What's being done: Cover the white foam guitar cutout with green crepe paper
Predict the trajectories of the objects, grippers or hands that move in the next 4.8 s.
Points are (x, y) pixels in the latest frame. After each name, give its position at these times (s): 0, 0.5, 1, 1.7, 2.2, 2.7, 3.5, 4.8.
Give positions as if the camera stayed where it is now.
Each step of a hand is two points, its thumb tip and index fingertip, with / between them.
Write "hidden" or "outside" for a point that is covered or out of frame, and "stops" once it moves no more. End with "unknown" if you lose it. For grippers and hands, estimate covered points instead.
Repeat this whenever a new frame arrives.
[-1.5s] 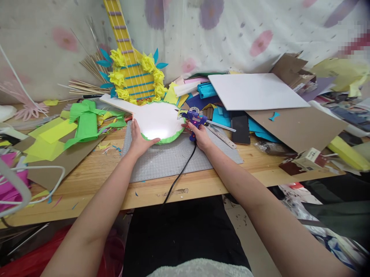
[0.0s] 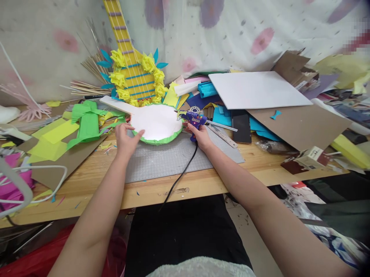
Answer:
blue hot glue gun: (195, 121) (192, 121) (191, 121) (192, 121) (191, 121) (190, 122) (184, 126) (175, 119)
left hand: (143, 130)/(134, 128) (156, 144)/(131, 118) (156, 145)/(133, 118) (155, 143)/(134, 119) (148, 142)/(129, 115) (146, 138)/(126, 116) (134, 129)/(128, 131) (157, 143)/(157, 141)
right hand: (188, 123)/(187, 122) (185, 125)/(185, 124) (185, 127)/(183, 125) (185, 126)/(184, 125) (184, 127)/(182, 125) (183, 128)/(182, 126) (180, 127)/(182, 134) (171, 123)/(178, 120)

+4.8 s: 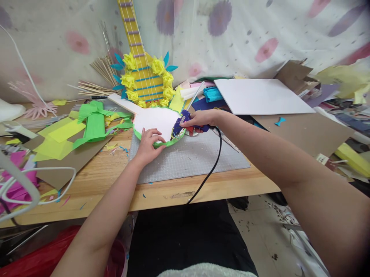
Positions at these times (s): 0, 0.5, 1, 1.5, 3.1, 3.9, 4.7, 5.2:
blue hot glue gun: (184, 122) (181, 123) (177, 123) (174, 123) hidden (199, 125) stops
left hand: (165, 145)/(164, 143) (145, 130)/(147, 131) (132, 127)/(136, 135) (144, 131)/(136, 129) (159, 143)/(141, 121) (165, 139)/(152, 119) (167, 134)/(151, 118) (168, 135)/(152, 120)
right hand: (180, 126)/(187, 123) (175, 131)/(189, 130) (171, 129)/(184, 130) (169, 131)/(179, 131) unknown

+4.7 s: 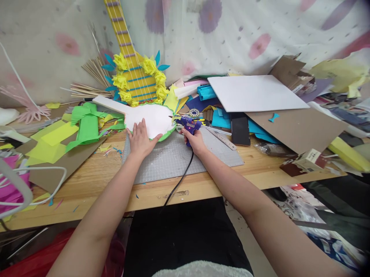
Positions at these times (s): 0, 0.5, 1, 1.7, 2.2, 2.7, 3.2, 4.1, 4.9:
white foam guitar cutout with green crepe edge: (148, 121) (147, 120) (147, 120) (150, 122) (148, 122) (150, 121) (150, 121) (142, 129) (140, 129)
blue hot glue gun: (190, 125) (191, 125) (191, 125) (194, 125) (194, 125) (196, 124) (198, 123) (190, 125) (164, 121)
left hand: (159, 134)/(144, 119) (161, 135)/(144, 121) (160, 135)/(147, 122) (139, 120)/(136, 120) (126, 113)/(127, 122) (136, 115)/(134, 124) (145, 118)/(140, 126) (149, 143)/(151, 128) (138, 129)/(137, 131)
right hand: (181, 128)/(182, 132) (182, 128)/(183, 132) (182, 128)/(183, 133) (184, 128)/(185, 132) (186, 128)/(187, 130) (189, 126)/(189, 129) (191, 125)/(191, 128) (182, 130)/(183, 133) (157, 126)/(171, 130)

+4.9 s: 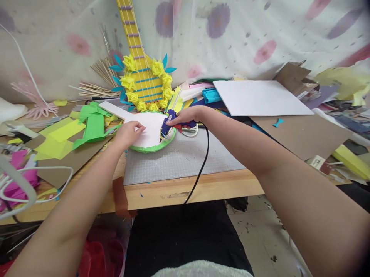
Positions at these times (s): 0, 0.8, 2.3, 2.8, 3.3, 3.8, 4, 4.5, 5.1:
blue hot glue gun: (171, 122) (170, 122) (175, 121) (179, 119) (182, 115) (221, 129) (217, 131) stops
left hand: (144, 129)/(143, 130) (144, 132)/(145, 131) (164, 140)/(162, 141) (163, 140)/(161, 142) (162, 140)/(161, 141) (141, 126)/(142, 124) (132, 126)/(133, 125) (130, 128)/(131, 122) (139, 130)/(142, 129)
right hand: (164, 126)/(177, 131) (163, 128)/(177, 128) (170, 127)/(184, 129) (173, 125)/(187, 125) (178, 123)/(189, 124) (213, 127)/(213, 132) (210, 133)/(212, 135) (204, 139)/(211, 144) (162, 141)/(172, 130)

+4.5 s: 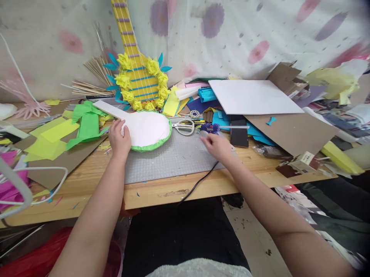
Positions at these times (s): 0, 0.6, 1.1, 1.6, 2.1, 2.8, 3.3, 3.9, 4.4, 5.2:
left hand: (126, 127)/(126, 121) (135, 130)/(138, 128) (134, 130)/(138, 129) (135, 130)/(138, 128) (135, 130)/(139, 128) (134, 130)/(137, 129) (132, 130)/(136, 129) (124, 130)/(113, 125) (126, 129)/(117, 120) (117, 124)/(109, 116)
right hand: (200, 137)/(207, 143) (158, 140)/(168, 129) (169, 125)/(171, 129) (157, 141)/(167, 136) (154, 138)/(163, 133) (155, 135)/(162, 132) (172, 128)/(179, 137) (175, 127)/(181, 135) (179, 127)/(185, 138) (175, 135)/(179, 137)

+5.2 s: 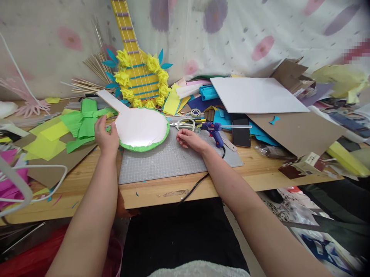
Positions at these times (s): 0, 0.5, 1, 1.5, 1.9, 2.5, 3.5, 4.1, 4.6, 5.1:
blue hot glue gun: (213, 130) (213, 130) (213, 130) (213, 130) (214, 130) (204, 113) (170, 121) (167, 121) (168, 117) (167, 115)
left hand: (115, 123)/(108, 114) (164, 139)/(155, 126) (163, 137)/(157, 129) (162, 138)/(157, 130) (162, 137)/(156, 129) (148, 128)/(148, 126) (142, 131)/(144, 129) (144, 134)/(146, 131) stops
right hand: (175, 135)/(179, 137) (174, 135)/(177, 136) (174, 134)/(177, 140) (204, 142)/(212, 145) (207, 137)/(212, 137) (199, 112)/(202, 115) (165, 127)/(175, 127) (164, 130)/(177, 128) (166, 127)/(176, 123) (166, 124)/(175, 119)

